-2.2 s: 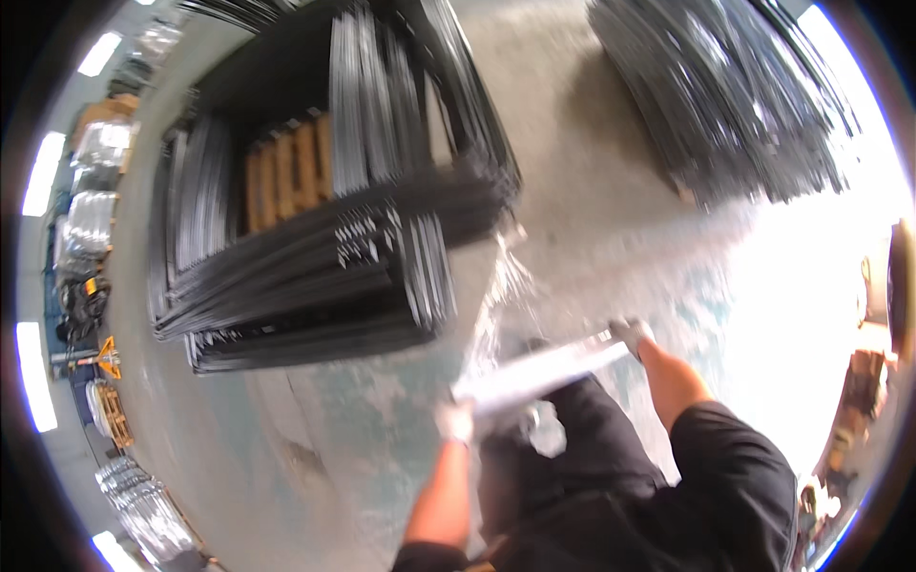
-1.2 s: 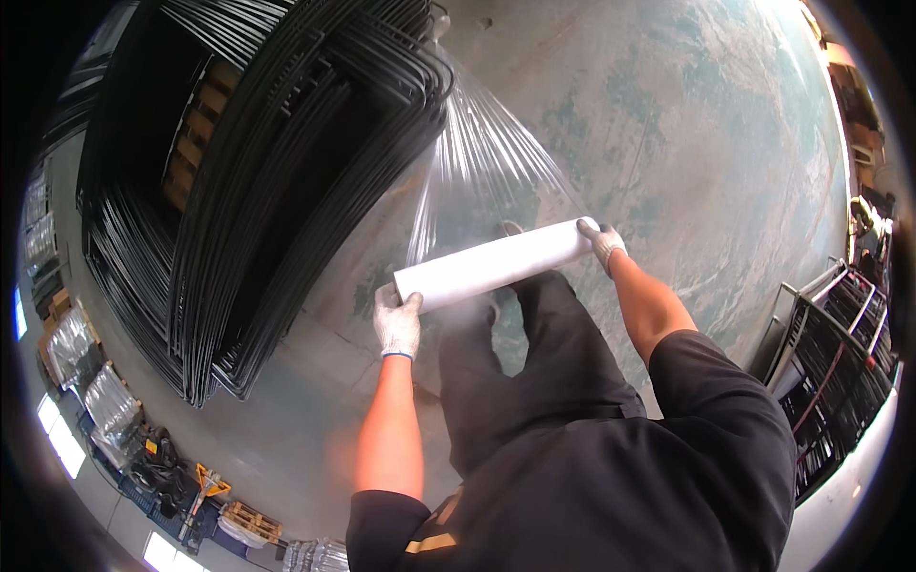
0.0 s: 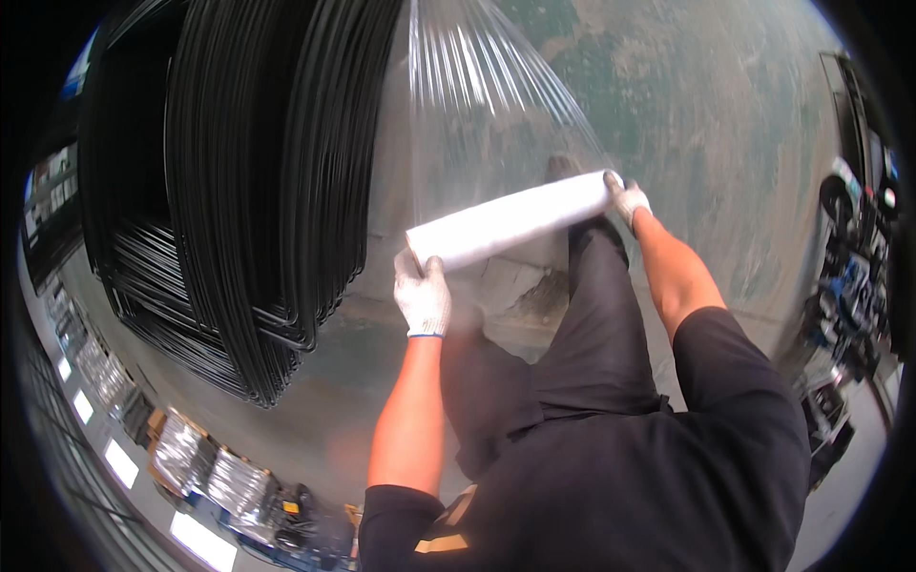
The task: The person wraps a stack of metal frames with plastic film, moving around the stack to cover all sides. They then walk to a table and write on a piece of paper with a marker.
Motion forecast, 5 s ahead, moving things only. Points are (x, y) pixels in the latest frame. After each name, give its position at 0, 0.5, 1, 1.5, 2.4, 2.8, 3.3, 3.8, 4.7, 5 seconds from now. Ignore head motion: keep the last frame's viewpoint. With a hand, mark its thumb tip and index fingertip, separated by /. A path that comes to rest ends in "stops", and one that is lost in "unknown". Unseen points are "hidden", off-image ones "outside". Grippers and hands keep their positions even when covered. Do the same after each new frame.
roll of clear plastic film: (510, 219) (465, 306) (412, 309) (360, 334) (362, 343) (350, 345) (320, 330) (293, 337) (241, 331) (222, 326)
left hand: (432, 263)/(415, 250) (403, 352)/(389, 336) (356, 349)/(347, 330) (325, 376)/(313, 362) (351, 398)/(352, 387) (352, 415)/(348, 406) (304, 382)/(300, 369) (278, 378)/(275, 373) (201, 358)/(199, 350) (183, 345)/(180, 336)
right hand: (605, 174)/(628, 182) (551, 260)/(569, 265) (499, 276)/(513, 278) (421, 293)/(435, 296) (416, 288)/(410, 288) (406, 298)/(401, 296) (376, 289)/(377, 290) (354, 315)/(359, 317) (293, 332)/(287, 326) (271, 336)/(270, 333)

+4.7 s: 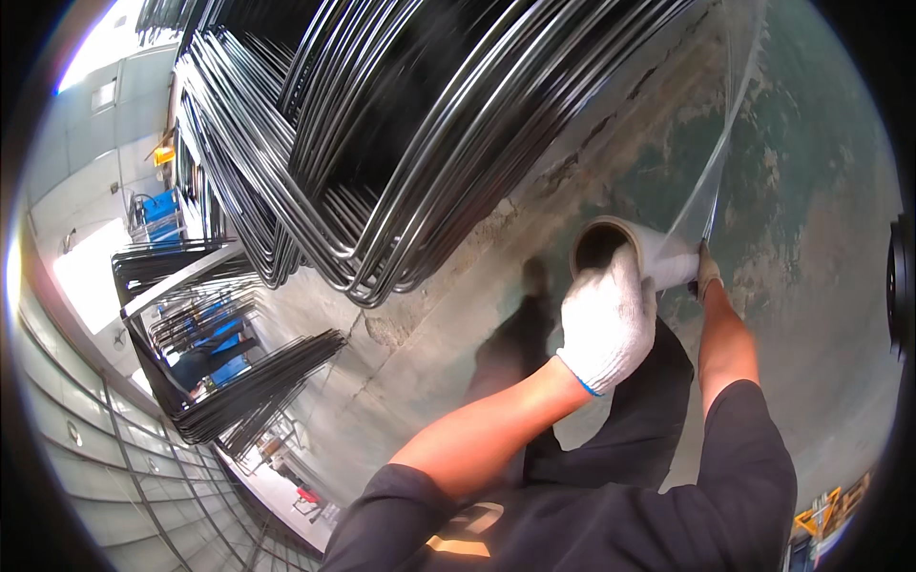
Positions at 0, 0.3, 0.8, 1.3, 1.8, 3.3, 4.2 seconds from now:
roll of clear plastic film: (651, 256) (606, 302) (495, 304) (440, 286) (408, 249) (325, 213) (327, 204)
left hand: (641, 286)/(625, 250) (559, 334)/(543, 307) (449, 345)/(437, 328) (392, 332)/(392, 306) (371, 305)/(370, 275) (266, 247)/(279, 227) (264, 237)/(281, 217)
right hand: (704, 238)/(687, 255) (678, 288)/(667, 302) (588, 290)/(591, 302) (533, 274)/(524, 281) (486, 230)/(476, 235) (397, 224)/(391, 221) (398, 219)/(392, 211)

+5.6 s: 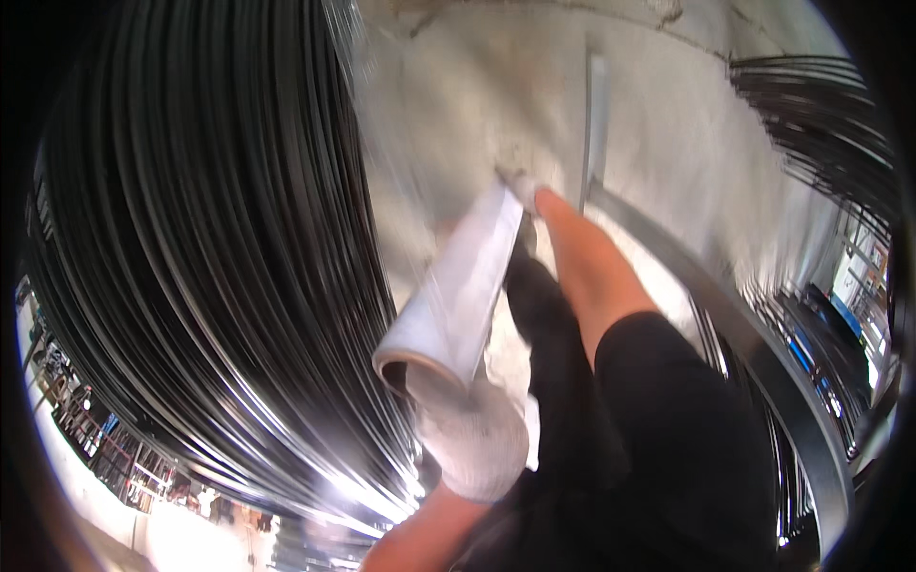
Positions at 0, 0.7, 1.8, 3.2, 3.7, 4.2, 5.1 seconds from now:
roll of clear plastic film: (458, 286) (486, 364) (445, 433) (398, 449) (382, 464) (355, 463) (302, 467)
left hand: (468, 381)/(428, 355) (495, 457)/(474, 437) (454, 491)/(442, 482) (400, 500)/(398, 496) (390, 516)/(389, 513) (355, 512)/(357, 509) (296, 510)/(300, 504)
right hand: (495, 161)/(503, 175) (514, 247)/(520, 252) (471, 344)/(476, 342) (418, 383)/(420, 379) (400, 396)/(397, 393) (389, 410)/(382, 404) (347, 429)/(347, 423)

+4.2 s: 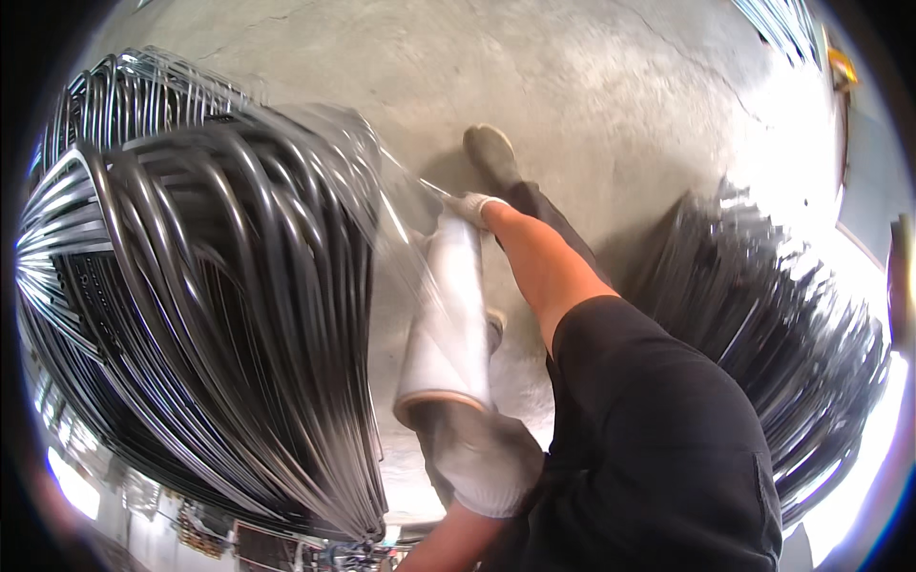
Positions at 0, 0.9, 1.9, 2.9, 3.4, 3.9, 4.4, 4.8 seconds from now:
roll of clear plastic film: (447, 315) (459, 420) (438, 465) (371, 479) (350, 473) (339, 488) (329, 493) (299, 490)
left hand: (482, 416)/(468, 404) (472, 505)/(458, 489) (441, 529)/(434, 522) (381, 527)/(373, 521) (360, 521)/(354, 513) (344, 532)/(339, 526) (334, 536)/(330, 530) (300, 531)/(297, 525)
right hand: (438, 198)/(455, 215) (483, 303)/(497, 302) (480, 384)/(484, 379) (408, 407)/(409, 402) (375, 409)/(374, 407) (366, 435)/(371, 428) (355, 442)/(358, 436) (332, 447)/(334, 442)

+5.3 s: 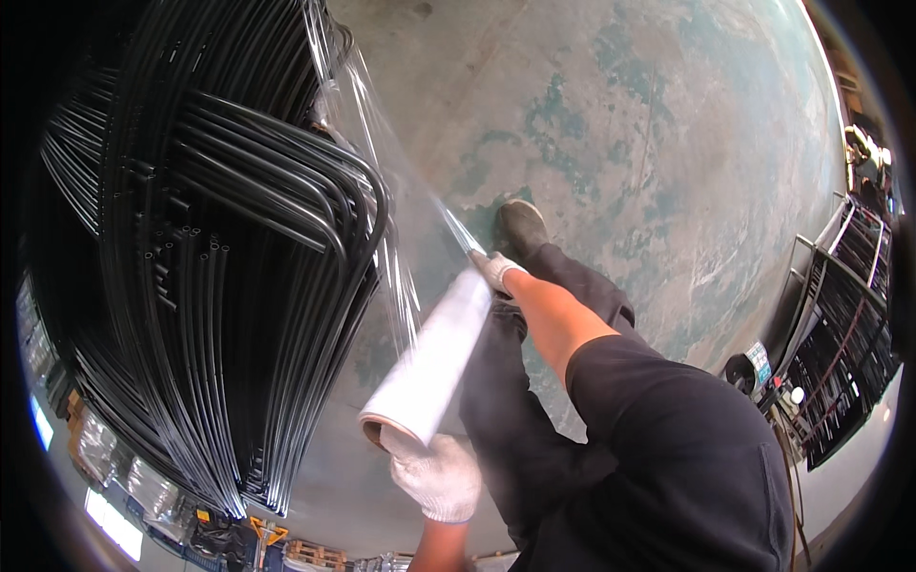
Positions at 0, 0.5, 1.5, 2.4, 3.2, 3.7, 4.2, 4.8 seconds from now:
roll of clear plastic film: (432, 355) (437, 366) (497, 384) (461, 404) (388, 444) (365, 466) (362, 494) (335, 503)
left hand: (428, 440)/(393, 417) (423, 448)/(384, 426) (455, 473)/(423, 455) (422, 486)/(389, 462) (366, 519)/(344, 501) (337, 525)/(323, 513) (335, 545)/(319, 534) (309, 551)/(297, 548)
right hand: (471, 253)/(490, 259) (494, 276)/(503, 274) (562, 291)/(573, 290) (530, 325)/(540, 325) (459, 366)/(465, 361) (442, 405)/(449, 408) (430, 442)/(443, 439) (401, 465)/(410, 459)

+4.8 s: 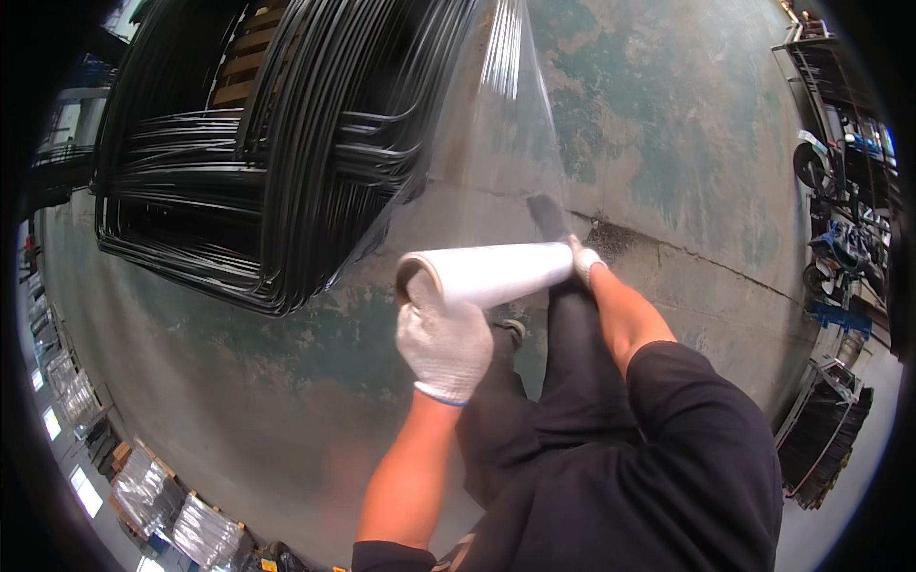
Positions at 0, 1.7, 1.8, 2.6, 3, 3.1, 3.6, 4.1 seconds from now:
roll of clear plastic film: (490, 275) (308, 366) (308, 367) (239, 342) (199, 308) (192, 300) (153, 238) (147, 166)
left hand: (452, 300)/(426, 257) (228, 386)/(226, 366) (228, 386)/(227, 365) (162, 353)/(164, 331) (126, 304)/(130, 283) (121, 293)/(126, 273) (94, 225)/(101, 209) (95, 143)/(104, 132)
right hand: (569, 232)/(574, 252) (397, 372)/(387, 383) (397, 376)/(388, 387) (315, 381)/(318, 381) (274, 345)/(277, 350) (264, 341)/(268, 346) (207, 288)/(212, 291) (190, 218)/(199, 226)

